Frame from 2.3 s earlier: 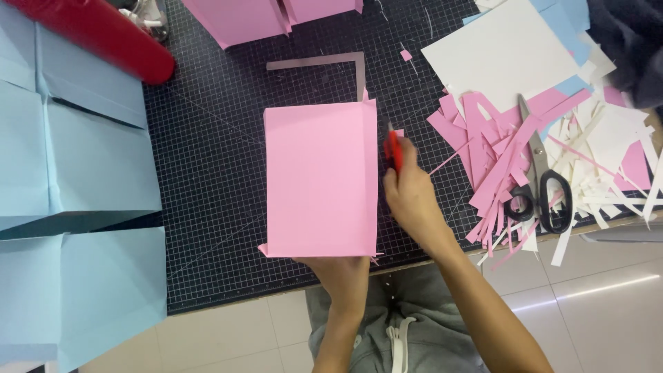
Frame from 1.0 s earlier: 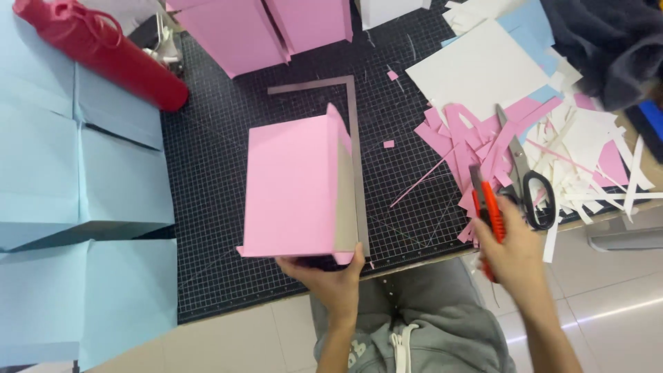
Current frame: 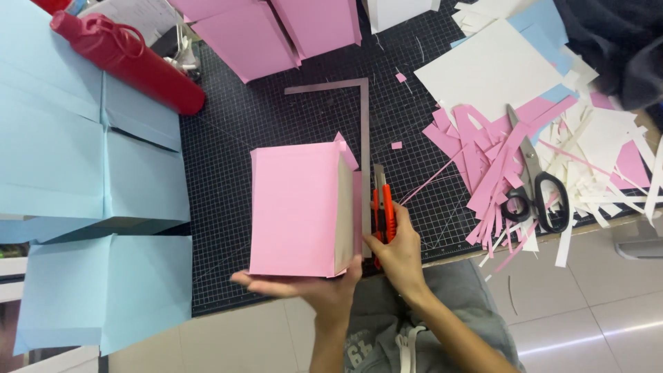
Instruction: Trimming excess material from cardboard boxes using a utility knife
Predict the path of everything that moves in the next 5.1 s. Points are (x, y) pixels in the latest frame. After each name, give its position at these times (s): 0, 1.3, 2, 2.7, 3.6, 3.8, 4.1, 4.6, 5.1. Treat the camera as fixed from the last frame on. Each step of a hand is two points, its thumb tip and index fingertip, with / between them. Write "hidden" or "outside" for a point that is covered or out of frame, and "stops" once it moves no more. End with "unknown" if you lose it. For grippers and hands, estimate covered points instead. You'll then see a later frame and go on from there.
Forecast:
pink paper-covered box: (304, 210) (277, 146) (294, 169) (303, 168) (312, 169) (312, 170) (307, 166) (288, 185) (297, 193)
orange utility knife: (384, 212) (374, 225) (378, 223) (378, 176) (377, 229) (377, 241) (377, 259) (426, 206) (411, 176)
L-shaped metal ruler: (365, 140) (350, 153) (352, 156) (350, 146) (332, 93) (328, 97) (330, 94) (345, 155) (345, 155)
left hand: (359, 258)/(251, 289) (325, 211)/(260, 178) (345, 220)/(253, 225) (365, 213)/(275, 224) (365, 219)/(278, 228) (369, 214)/(275, 225) (352, 223)/(272, 228) (348, 245)/(256, 252) (306, 259)/(294, 244)
right hand: (363, 235)/(381, 203) (355, 253)/(371, 214) (358, 248)/(371, 211) (359, 200)/(371, 168) (345, 171)/(348, 144) (356, 211)/(357, 181) (385, 285)/(377, 247) (426, 213)/(420, 183) (412, 181)/(402, 153)

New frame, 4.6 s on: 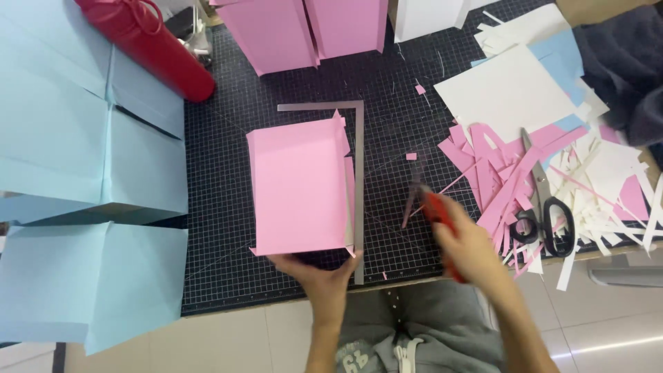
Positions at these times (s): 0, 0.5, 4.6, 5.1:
pink paper-covered box: (301, 186) (309, 195) hidden outside
orange utility knife: (439, 220) (431, 192) hidden (426, 226)
left hand: (360, 253)/(261, 253) (313, 264)/(302, 248) unknown
right hand: (440, 227)/(434, 196) (428, 193)/(419, 165) unknown

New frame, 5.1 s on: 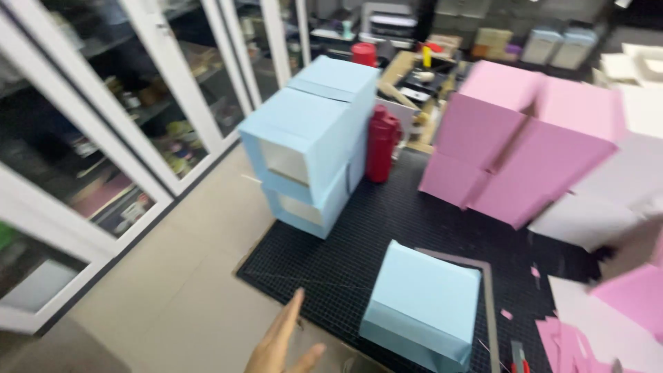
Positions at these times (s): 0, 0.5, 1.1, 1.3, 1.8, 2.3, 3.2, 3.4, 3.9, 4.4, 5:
light blue paper-covered box: (423, 306) (423, 306) (436, 301) (444, 330) (388, 265) (429, 282) (463, 288) (469, 291) (478, 289) (458, 288) (479, 284)
orange utility knife: (520, 362) (520, 362) (520, 362) (520, 362) (524, 360) outside outside outside (527, 301) (515, 314) hidden
L-shaped metal ruler: (489, 300) (489, 300) (489, 300) (489, 300) (490, 306) (472, 306) (496, 263) (520, 262) (528, 258) (511, 257) (529, 254)
left hand: (321, 346)/(297, 292) (301, 338)/(274, 291) (379, 312)/(386, 284) (400, 348)/(382, 271) (384, 311)/(324, 266) (433, 341)/(370, 298) (468, 346)/(402, 295) (474, 347)/(413, 295) (481, 346)/(420, 291) (464, 352)/(405, 297) (483, 347)/(420, 291)

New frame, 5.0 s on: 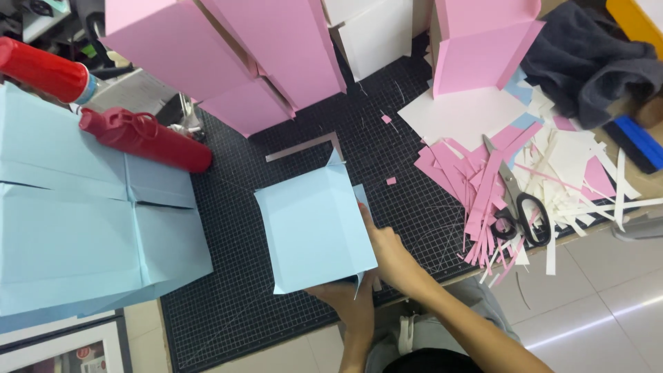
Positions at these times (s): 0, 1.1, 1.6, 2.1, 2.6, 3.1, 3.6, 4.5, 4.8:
light blue paper-covered box: (315, 228) (307, 230) (315, 250) (315, 241) (322, 240) (323, 237) (323, 235) (293, 262) (293, 258)
orange utility knife: hidden (403, 215) (386, 223) (377, 225) (378, 210) (369, 231) (393, 265) (393, 228) (357, 234)
L-shaped metal ruler: (337, 145) (378, 205) (366, 190) (360, 185) (354, 167) (351, 163) (351, 160) (368, 201) (344, 191)
light blue paper strip: hidden hidden hidden hidden hidden (371, 210) (369, 243) (337, 267) (337, 267)
left hand: (372, 260)/(293, 265) (354, 291)/(275, 292) (366, 290)/(270, 327) (364, 277)/(298, 281) (371, 271)/(316, 270) (365, 274)/(345, 256) (369, 273)/(300, 279) (321, 295)/(244, 285) (351, 287)/(261, 329)
right hand: (355, 248)/(363, 197) (380, 250)/(392, 231) (371, 245)/(377, 229) (371, 248)/(373, 233) (377, 221)/(389, 196) (372, 253)/(374, 225) (406, 277)/(394, 253) (373, 252)/(384, 231) (352, 256)/(357, 236)

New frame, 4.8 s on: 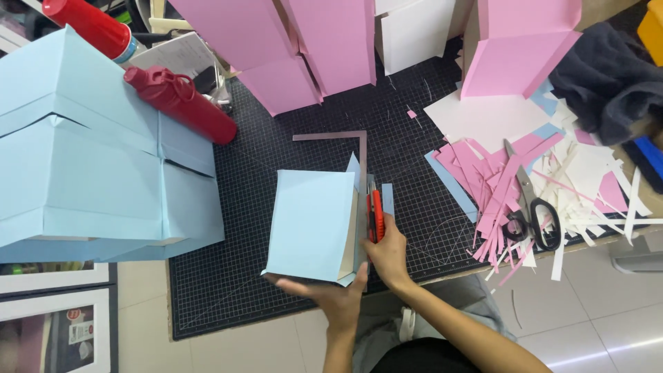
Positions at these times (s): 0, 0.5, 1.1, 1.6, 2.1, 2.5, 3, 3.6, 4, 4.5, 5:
light blue paper-covered box: (315, 226) (321, 227) (325, 226) (327, 224) (323, 223) (312, 234) (317, 231) (312, 230) (318, 228) (318, 228) (336, 225)
orange utility knife: (376, 214) (379, 210) (380, 203) (374, 219) (393, 242) (441, 233) (414, 222) (393, 222) (385, 223) (387, 221) (385, 210)
L-shaped metal ruler: (364, 176) (362, 170) (353, 148) (353, 145) (354, 151) (355, 186) (370, 189) (371, 187) (372, 177) (373, 179) (362, 147)
light blue paper strip: hidden hidden hidden (371, 200) (375, 224) (402, 214) (461, 196) stops
left hand: (365, 262)/(279, 286) (367, 265)/(295, 270) (371, 261)/(314, 262) (367, 264)/(332, 250) (367, 259)/(306, 263) (362, 269)/(300, 272) (361, 278)/(289, 279) (354, 278)/(263, 284) (360, 263)/(290, 271) (358, 265)/(298, 266) (380, 279)/(334, 251)
right hand: (364, 239)/(372, 221) (374, 236)/(376, 211) (373, 216)/(383, 197) (373, 240)/(377, 204) (396, 262)/(392, 228) (436, 250)/(435, 211) (387, 246)/(405, 233) (372, 245)/(386, 221) (372, 249)/(381, 224) (370, 244)/(383, 221) (371, 227)/(380, 214)

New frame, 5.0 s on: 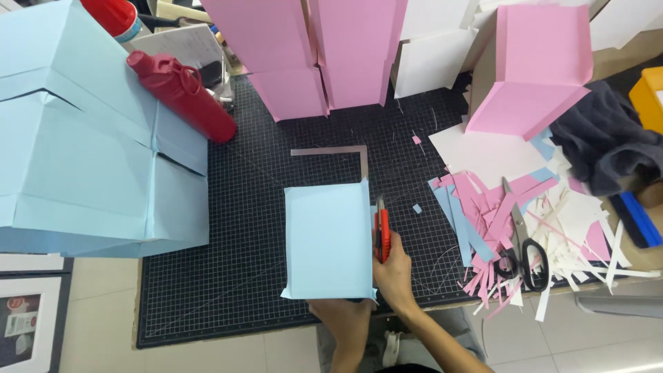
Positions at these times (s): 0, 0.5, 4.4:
light blue paper-covered box: (329, 241) (333, 242) (281, 252)
orange utility knife: (382, 233) hidden (422, 244)
L-shaped metal ruler: (365, 166) (363, 164) (406, 194)
left hand: (369, 302)/(324, 269) (371, 283)/(319, 264) (314, 301)/(243, 292)
right hand: (367, 249)/(377, 236) (366, 258)/(379, 212) (417, 267)/(427, 255)

